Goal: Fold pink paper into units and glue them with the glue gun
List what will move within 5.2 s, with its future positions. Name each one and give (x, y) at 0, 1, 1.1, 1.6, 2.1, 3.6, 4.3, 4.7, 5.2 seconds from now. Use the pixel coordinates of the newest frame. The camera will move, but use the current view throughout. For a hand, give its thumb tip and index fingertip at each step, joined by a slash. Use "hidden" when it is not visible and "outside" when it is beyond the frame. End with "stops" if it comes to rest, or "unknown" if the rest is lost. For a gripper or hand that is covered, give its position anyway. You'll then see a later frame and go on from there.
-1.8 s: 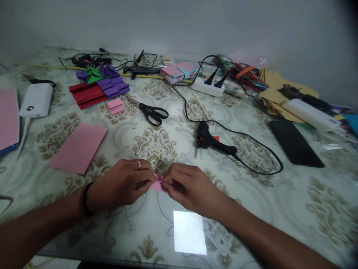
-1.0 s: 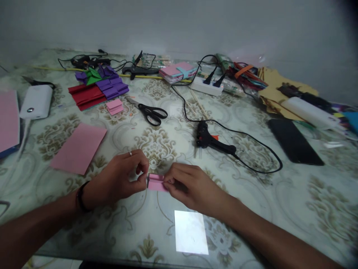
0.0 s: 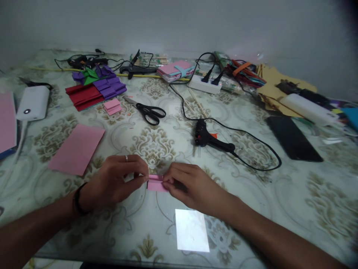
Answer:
small folded pink paper: (156, 183) (149, 173) (151, 176) (153, 184) (155, 184) (155, 178) (153, 168) stops
black glue gun with orange trigger: (208, 138) (208, 138) (208, 138) (208, 138) (208, 138) (209, 136) (227, 145) (188, 174) (184, 176)
left hand: (148, 174)/(148, 182) (151, 179)/(153, 173) (148, 175)/(154, 173) (148, 174)/(152, 183) (149, 183)/(153, 185) (139, 174)/(147, 185) (143, 170)/(155, 163) (143, 172)/(163, 164) (143, 171)/(158, 165)
right hand: (164, 182)/(166, 188) (163, 188)/(150, 181) (164, 184)/(154, 182) (160, 186)/(156, 180) (162, 184)/(158, 184) (210, 144)/(209, 135) (199, 148)/(209, 153) (177, 176)/(185, 182) (175, 179)/(186, 184)

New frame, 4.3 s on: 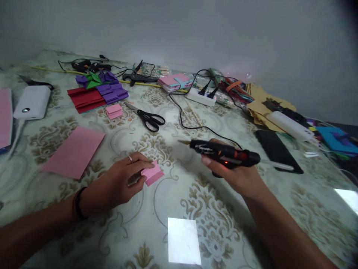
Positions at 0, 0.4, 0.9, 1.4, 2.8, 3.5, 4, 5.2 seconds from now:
black glue gun with orange trigger: (223, 155) (187, 181) (182, 183) (183, 183) (190, 175) (191, 173) (187, 175) (193, 151)
left hand: (143, 175)/(155, 169) (142, 177)/(162, 169) (142, 176)/(158, 171) (143, 175)/(158, 172) (140, 175)/(156, 170) (140, 174)/(155, 169) (140, 175)/(155, 170) (141, 176)/(156, 177)
right hand: (198, 156)/(206, 161) (176, 182)/(184, 188) (174, 185)/(184, 190) (176, 185)/(188, 190) (184, 177)/(194, 183) (184, 174)/(194, 181) (182, 178)/(189, 184) (200, 158)/(193, 150)

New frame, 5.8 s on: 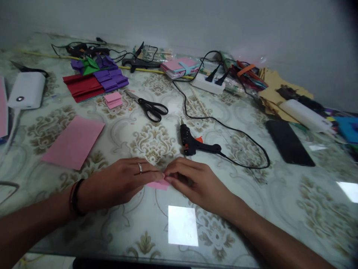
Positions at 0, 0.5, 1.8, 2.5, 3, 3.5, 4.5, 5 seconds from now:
small folded pink paper: (158, 182) (158, 181) (154, 174) (151, 173) (151, 172) (151, 173) (151, 172) (152, 177)
left hand: (146, 175)/(165, 178) (140, 176)/(160, 181) (142, 166)/(153, 175) (123, 171)/(144, 176) (131, 174)/(137, 179) (133, 173)/(128, 181) (137, 174)/(132, 182) (149, 172)/(147, 174)
right hand: (167, 178)/(164, 179) (162, 182)/(163, 180) (164, 170)/(155, 173) (168, 176)/(157, 175) (172, 176)/(165, 181) (166, 177)/(154, 174) (165, 175)/(161, 175) (157, 175)/(158, 174)

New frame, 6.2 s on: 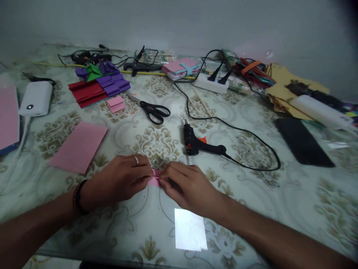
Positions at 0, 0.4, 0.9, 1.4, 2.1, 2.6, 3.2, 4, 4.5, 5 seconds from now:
small folded pink paper: (155, 178) (154, 179) (158, 190) (156, 183) (154, 187) (157, 182) (157, 176) (157, 169) stops
left hand: (149, 172)/(150, 181) (146, 171)/(146, 183) (154, 184)/(151, 194) (149, 174)/(155, 179) (147, 176)/(149, 184) (147, 177)/(155, 186) (140, 180)/(149, 185) (147, 175)/(152, 181) (146, 173)/(155, 181) (148, 174)/(155, 180)
right hand: (161, 179)/(163, 184) (163, 181)/(167, 190) (163, 186)/(163, 192) (163, 180)/(165, 187) (160, 183)/(164, 188) (159, 183)/(163, 189) (168, 175)/(173, 179) (163, 180)/(160, 182) (161, 180)/(158, 184) (161, 178)/(163, 185)

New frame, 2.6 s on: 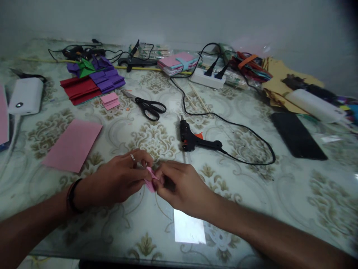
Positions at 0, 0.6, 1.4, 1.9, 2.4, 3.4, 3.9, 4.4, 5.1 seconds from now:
small folded pink paper: (152, 179) (152, 173) (152, 166) (151, 165) (151, 164) (150, 165) (151, 164) (151, 168) (150, 172)
left hand: (142, 175)/(150, 184) (135, 178)/(144, 182) (142, 172)/(147, 179) (141, 171)/(151, 178) (143, 171)/(150, 178) (139, 170)/(143, 174) (141, 174)/(145, 175) (141, 174)/(147, 174) (146, 180)/(153, 175)
right hand: (154, 180)/(159, 186) (163, 172)/(168, 176) (158, 177)/(155, 179) (156, 177)/(153, 181) (156, 175)/(158, 182) (157, 176)/(156, 175) (158, 176)/(155, 172) (156, 178)/(153, 166) (150, 185)/(150, 168)

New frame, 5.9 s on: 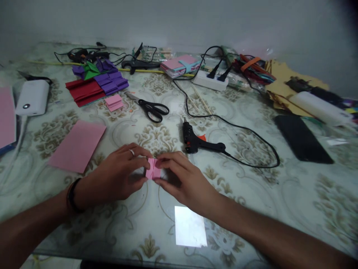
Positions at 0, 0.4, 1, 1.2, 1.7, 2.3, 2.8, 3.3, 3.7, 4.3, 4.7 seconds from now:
left hand: (143, 173)/(150, 171) (143, 173)/(147, 174) (140, 172)/(153, 169) (144, 175)/(154, 171) (145, 176)/(156, 171) (145, 179)/(154, 177) (144, 179)/(156, 178) (137, 170)/(142, 176) (140, 168)/(144, 177) (146, 173)/(147, 179) (144, 174)/(144, 181)
right hand: (156, 179)/(156, 170) (156, 178)/(156, 171) (158, 179)/(154, 168) (157, 179)/(154, 171) (156, 183)/(154, 172) (159, 181)/(155, 174) (158, 184)/(156, 175) (159, 185)/(158, 179) (158, 181)/(163, 178) (157, 179)/(157, 178) (158, 178)/(157, 180)

